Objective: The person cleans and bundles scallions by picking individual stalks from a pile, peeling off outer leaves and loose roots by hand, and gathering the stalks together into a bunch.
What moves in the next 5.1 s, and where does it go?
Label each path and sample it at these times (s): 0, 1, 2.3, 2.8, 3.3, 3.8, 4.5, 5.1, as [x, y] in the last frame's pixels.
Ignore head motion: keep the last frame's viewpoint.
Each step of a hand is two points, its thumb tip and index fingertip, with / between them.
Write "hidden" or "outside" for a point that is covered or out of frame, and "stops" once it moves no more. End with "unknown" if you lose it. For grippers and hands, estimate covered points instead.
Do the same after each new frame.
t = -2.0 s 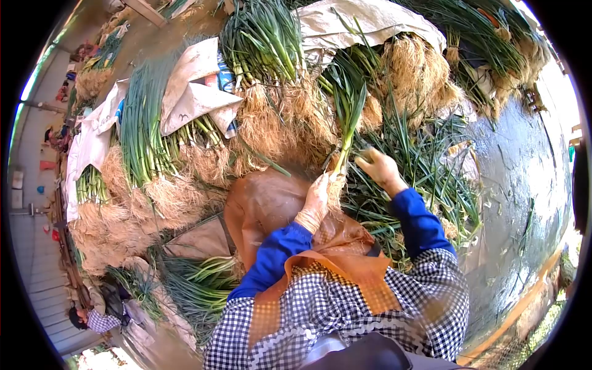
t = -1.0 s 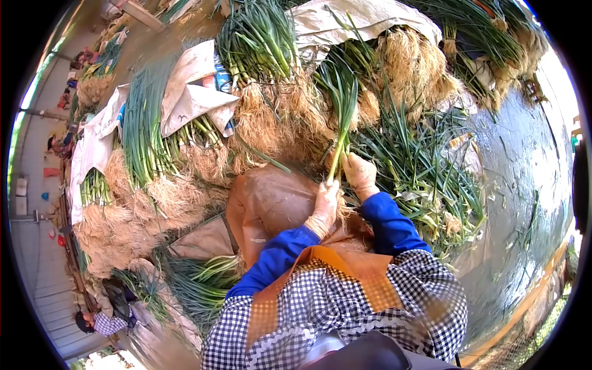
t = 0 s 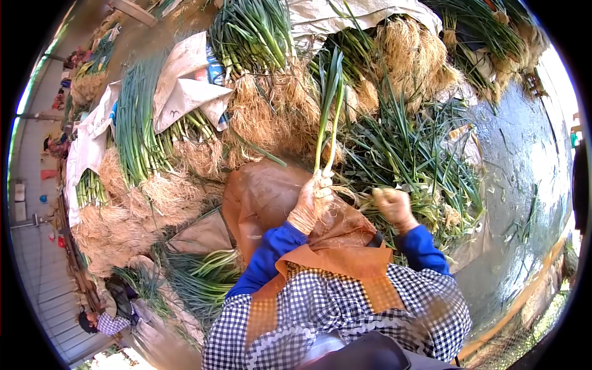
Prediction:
bunch of scallions: [327, 129] [327, 118] [331, 125] [330, 128] [331, 127] [331, 125] [342, 134] [334, 134]
left hand: [319, 171]/[326, 176] [332, 169]/[343, 163] [342, 167]/[343, 166] [344, 168]/[351, 165] [345, 176]/[340, 168] [333, 161]/[338, 165] [346, 174]/[354, 176] [338, 176]/[344, 178]
right hand: [375, 191]/[375, 193] [354, 84]/[361, 85] [353, 140]/[354, 140] [369, 212]/[372, 210] [340, 120]/[338, 125] [400, 191]/[406, 188] [376, 206]/[378, 204] [349, 171]/[348, 174]

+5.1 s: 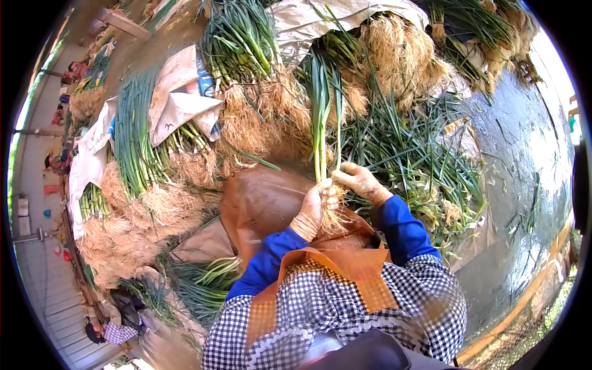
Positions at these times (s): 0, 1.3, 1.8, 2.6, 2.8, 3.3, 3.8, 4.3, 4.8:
bunch of scallions: [322, 137] [328, 146] [331, 137] [121, 106] [44, 116] [184, 155] [229, 154] [222, 161] [218, 170]
left hand: [328, 179]/[335, 180] [341, 194]/[343, 188] [342, 178]/[352, 183] [71, 107]/[106, 52] unknown
right hand: [339, 173]/[339, 176] [342, 171]/[347, 169] [364, 183]/[360, 182] [290, 102]/[304, 79] [259, 87]/[273, 69] [321, 138]/[319, 124] [276, 119]/[292, 117] [400, 153]/[403, 159] [261, 127]/[265, 136]

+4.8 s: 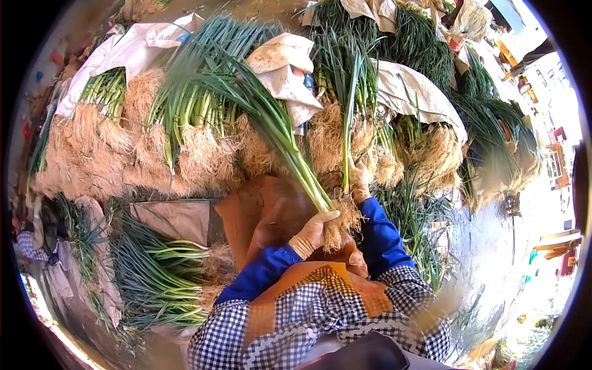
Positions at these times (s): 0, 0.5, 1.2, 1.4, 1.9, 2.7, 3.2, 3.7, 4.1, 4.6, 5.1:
bunch of scallions: [294, 162] [291, 159] [292, 160] [299, 159] [304, 167] [305, 165] [309, 162] [304, 149] [317, 161] [320, 172] [327, 171]
left hand: [337, 211]/[343, 205] [328, 202]/[335, 198] [327, 202]/[333, 203] [333, 203]/[340, 203] [340, 209]/[343, 202] [334, 212]/[342, 205] [339, 201]/[340, 196] [324, 194]/[335, 184] [336, 200]/[342, 195] [347, 213]/[352, 209] [340, 211]/[348, 203]
right hand: [350, 153]/[343, 161] [413, 227]/[421, 230] [343, 225]/[352, 232] [369, 203]/[374, 206] [378, 216]/[379, 216] [405, 204]/[400, 203] [340, 179]/[346, 184] [364, 125]/[367, 133] [382, 191]/[374, 194] [351, 172]/[357, 176] [387, 194]/[384, 201]

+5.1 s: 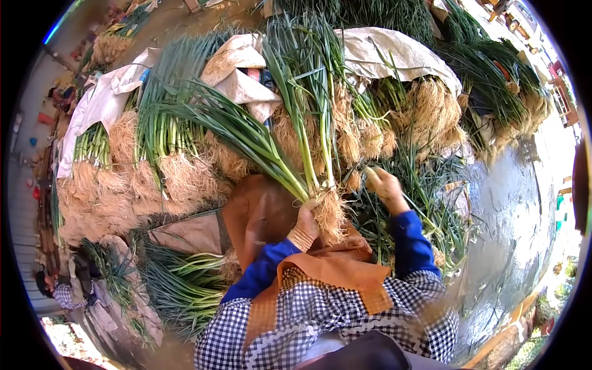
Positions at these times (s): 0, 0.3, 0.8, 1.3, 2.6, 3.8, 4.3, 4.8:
right hand: [371, 171]/[371, 179] [327, 141]/[331, 146] [339, 144]/[329, 141] [328, 152]/[325, 142] [397, 204]/[402, 204] [327, 181]/[316, 171] [329, 194]/[328, 174] [376, 218]/[380, 214]

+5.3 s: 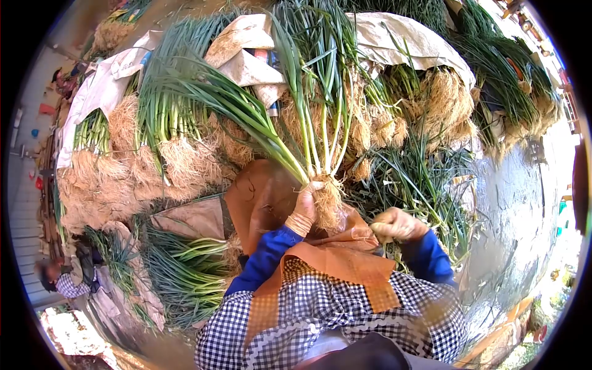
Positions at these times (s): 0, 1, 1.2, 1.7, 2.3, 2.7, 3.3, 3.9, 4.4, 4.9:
bunch of scallions: [305, 143] [302, 133] [296, 126] [309, 150] [302, 147] [306, 149] [307, 149] [305, 150] [307, 152] [307, 141]
left hand: [320, 184]/[327, 176] [309, 174]/[322, 166] [304, 175]/[323, 153] [330, 197]/[339, 186] [324, 194]/[331, 181] [327, 199]/[335, 185] [325, 198]/[339, 181] [318, 196]/[328, 187] [317, 195]/[327, 187] [314, 190]/[328, 177]
right hand: [374, 229]/[376, 238] [327, 155]/[326, 147] [337, 122]/[346, 126] [339, 173]/[333, 171] [412, 163]/[406, 173] [324, 139]/[337, 134] [420, 203]/[424, 204] [370, 198]/[375, 213] [331, 194]/[341, 200] [335, 180]/[339, 179]

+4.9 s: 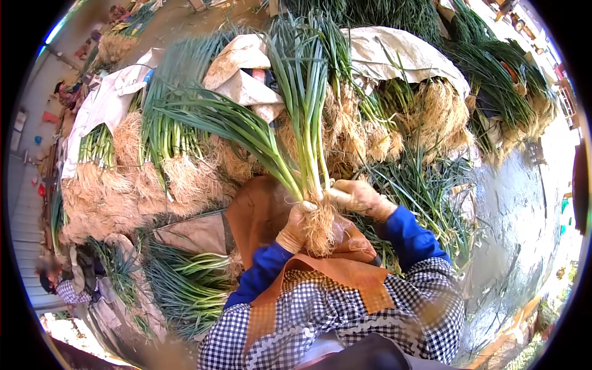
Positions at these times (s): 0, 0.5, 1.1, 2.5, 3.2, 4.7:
bunch of scallions: [303, 159] [281, 143] [317, 163] [317, 164] [323, 165] [316, 161]
left hand: [310, 206]/[324, 193] [284, 206]/[304, 178] [330, 208]/[340, 197] [328, 212]/[341, 198] [333, 208]/[339, 196] [323, 201]/[334, 188]
right hand: [330, 195]/[334, 195] [339, 163]/[345, 169] [352, 207]/[351, 198] [357, 153]/[346, 153] [387, 215]/[393, 211] [378, 208]/[386, 199]

